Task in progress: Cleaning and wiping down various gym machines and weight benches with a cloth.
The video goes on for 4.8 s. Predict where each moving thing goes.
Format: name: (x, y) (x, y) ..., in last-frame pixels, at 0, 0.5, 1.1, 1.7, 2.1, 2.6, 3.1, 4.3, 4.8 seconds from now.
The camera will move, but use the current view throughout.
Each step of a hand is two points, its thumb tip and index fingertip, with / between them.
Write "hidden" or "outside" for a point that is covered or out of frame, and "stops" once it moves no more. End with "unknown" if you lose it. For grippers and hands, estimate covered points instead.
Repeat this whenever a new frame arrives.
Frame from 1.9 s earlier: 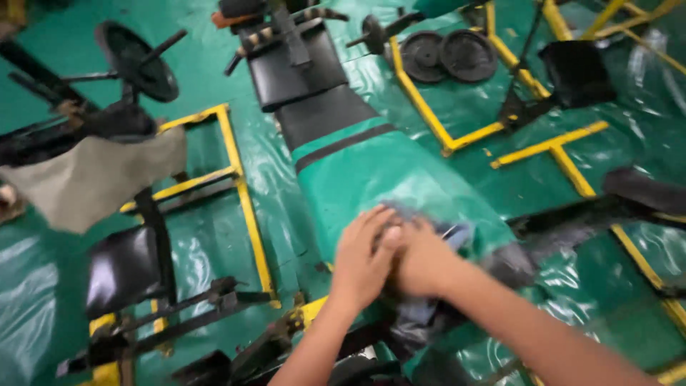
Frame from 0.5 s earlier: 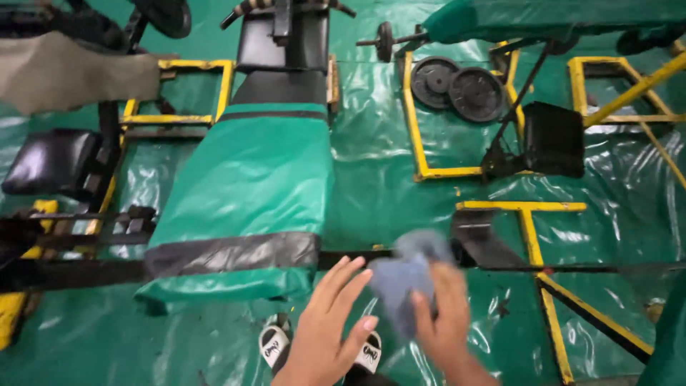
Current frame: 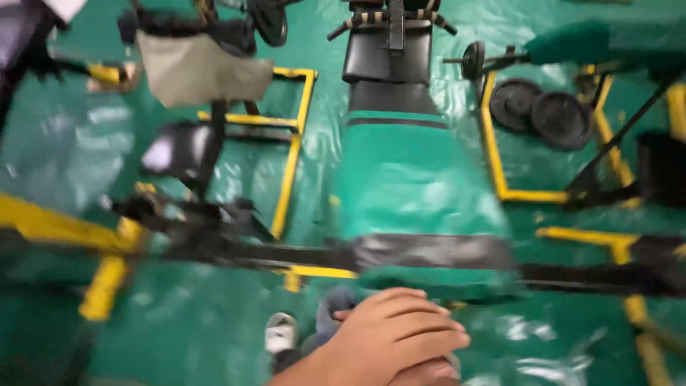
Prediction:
blue-gray cleaning cloth: (336, 313) (220, 235) (298, 256) (333, 271) (323, 270) (359, 320) (352, 372) outside outside
left hand: (451, 375)/(458, 344) (244, 273)/(251, 238) (266, 264)/(272, 219) (249, 279)/(262, 235) (250, 279)/(268, 237) (256, 294)/(278, 262) (343, 333)/(345, 308) outside outside
right hand: (435, 335)/(454, 321) (256, 271)/(265, 248) (293, 284)/(296, 253) (317, 287)/(332, 258) (321, 292)/(328, 261) (378, 317)/(384, 315) (417, 368)/(383, 338) (682, 305)/outside outside

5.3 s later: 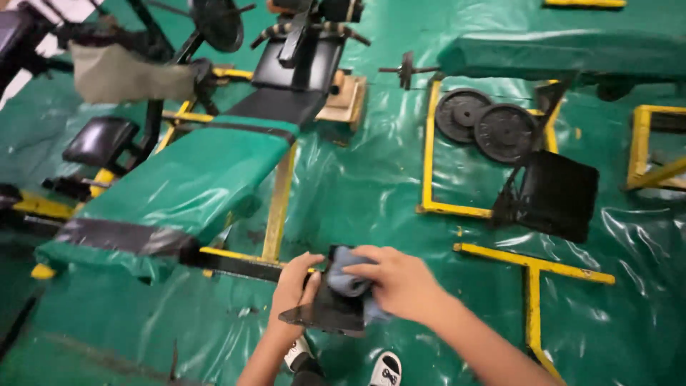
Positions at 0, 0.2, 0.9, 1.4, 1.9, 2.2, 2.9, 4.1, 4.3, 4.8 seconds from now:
blue-gray cleaning cloth: (354, 279) (430, 295) (369, 257) (384, 270) (324, 333) (273, 278) (221, 268) outside outside outside
left hand: (316, 274)/(316, 257) (318, 269)/(318, 253) (321, 261)/(320, 247) (324, 259)/(325, 245) (246, 278)/(253, 263) (196, 287)/(209, 251) (202, 320)/(210, 275) outside/(500, 379) outside/(556, 383) (677, 319)/(672, 313)
right hand: (379, 287)/(351, 269) (436, 297)/(414, 282) (399, 273)/(370, 247) (390, 296)/(392, 268) (335, 341)/(333, 316) (267, 294)/(279, 260) (225, 308)/(224, 283) outside outside outside

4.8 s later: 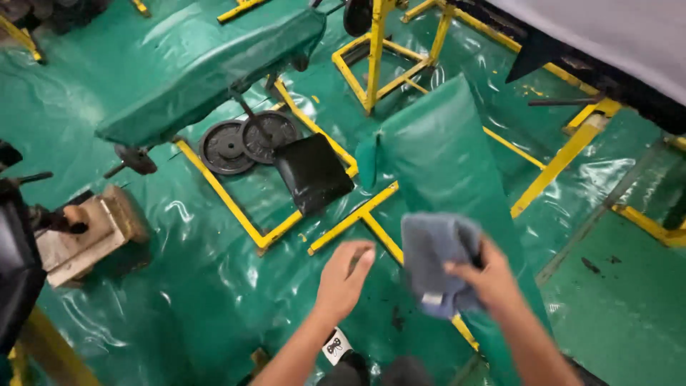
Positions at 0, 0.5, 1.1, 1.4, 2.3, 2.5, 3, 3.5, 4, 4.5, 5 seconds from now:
blue-gray cleaning cloth: (439, 263) (465, 136) (481, 122) (452, 121) (520, 266) (506, 209) (550, 336) outside outside (557, 338) (470, 144)
left hand: (372, 251)/(373, 244) (430, 135)/(423, 112) (421, 122)/(418, 98) (415, 125)/(409, 105) (457, 223)/(473, 192) (460, 222)/(477, 192) (518, 332)/(536, 307) (542, 359)/(554, 337) outside/(577, 384) (559, 339)/(546, 300) (458, 131)/(440, 106)
right hand: (449, 261)/(458, 226) (437, 152)/(465, 115) (463, 149)/(469, 115) (428, 145)/(434, 116) (504, 258)/(524, 257) (486, 212)/(510, 202) (535, 335)/(554, 333) outside/(582, 376) outside (556, 340)/(557, 326) (452, 181)/(453, 161)

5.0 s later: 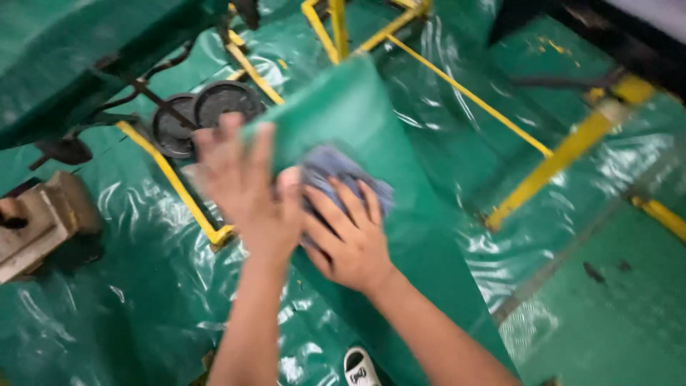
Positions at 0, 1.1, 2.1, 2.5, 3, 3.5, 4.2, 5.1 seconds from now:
blue-gray cleaning cloth: (341, 188) (282, 93) (275, 104) (287, 103) (340, 109) (289, 122) (313, 154) (308, 151)
left hand: (288, 182)/(254, 139) (259, 96)/(241, 84) (266, 120)/(232, 101) (275, 126)/(245, 118) (326, 152)/(270, 119) (278, 121)/(263, 88) (317, 154)/(287, 120) (316, 143)/(280, 111)
right hand: (310, 246)/(304, 218) (276, 119)/(274, 103) (281, 120)/(289, 90) (283, 126)/(292, 97) (355, 92)/(368, 27) (315, 112)/(295, 61) (322, 146)/(303, 104) (325, 145)/(306, 101)

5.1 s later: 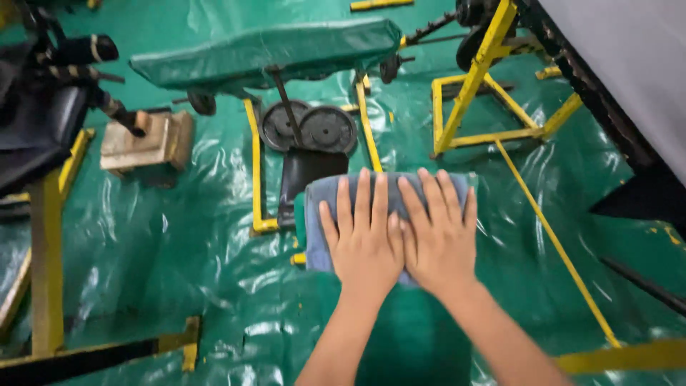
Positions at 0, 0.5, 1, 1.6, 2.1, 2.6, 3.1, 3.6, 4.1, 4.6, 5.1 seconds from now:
blue-gray cleaning cloth: (386, 223) (386, 243) (387, 274) (390, 281) (392, 276) (397, 301) (397, 282) (395, 226) (404, 330) (396, 297) (392, 297)
left hand: (396, 220)/(383, 183) (392, 235)/(372, 199) (392, 267)/(368, 230) (392, 281)/(371, 243) (396, 275)/(373, 239) (407, 302)/(383, 265) (407, 279)/(386, 242) (404, 227)/(385, 189) (411, 337)/(394, 300) (402, 299)/(384, 262) (399, 297)/(382, 259)
right hand: (401, 225)/(406, 186) (399, 239)/(410, 199) (399, 271)/(413, 230) (403, 283)/(418, 243) (405, 278)/(419, 239) (414, 300)/(413, 267) (413, 278)/(415, 247) (410, 223)/(413, 194) (415, 334)/(419, 300) (406, 295)/(411, 259) (406, 293)/(413, 257)

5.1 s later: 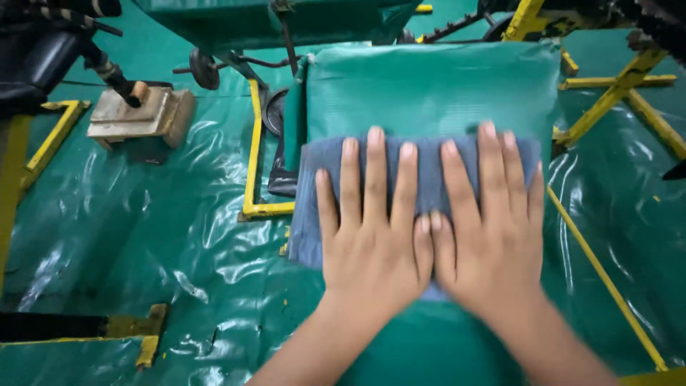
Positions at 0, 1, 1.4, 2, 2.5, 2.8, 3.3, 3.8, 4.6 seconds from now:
blue-gray cleaning cloth: (414, 209) (417, 130) (407, 364) (346, 189) (341, 70) (342, 71) (350, 78) (368, 65) outside
left hand: (426, 210)/(404, 140) (422, 140)/(389, 73) (413, 385)/(382, 332) (336, 210)/(288, 159) (341, 108)/(296, 48) (340, 115)/(301, 57) (351, 118)/(316, 55) (363, 95)/(354, 19) (102, 11)/outside
right hand: (436, 208)/(453, 141) (432, 133)/(450, 66) (424, 381)/(428, 329) (343, 195)/(331, 138) (353, 79)/(369, 24) (351, 77)/(373, 29) (367, 82)/(389, 29) (388, 64)/(412, 24) outside

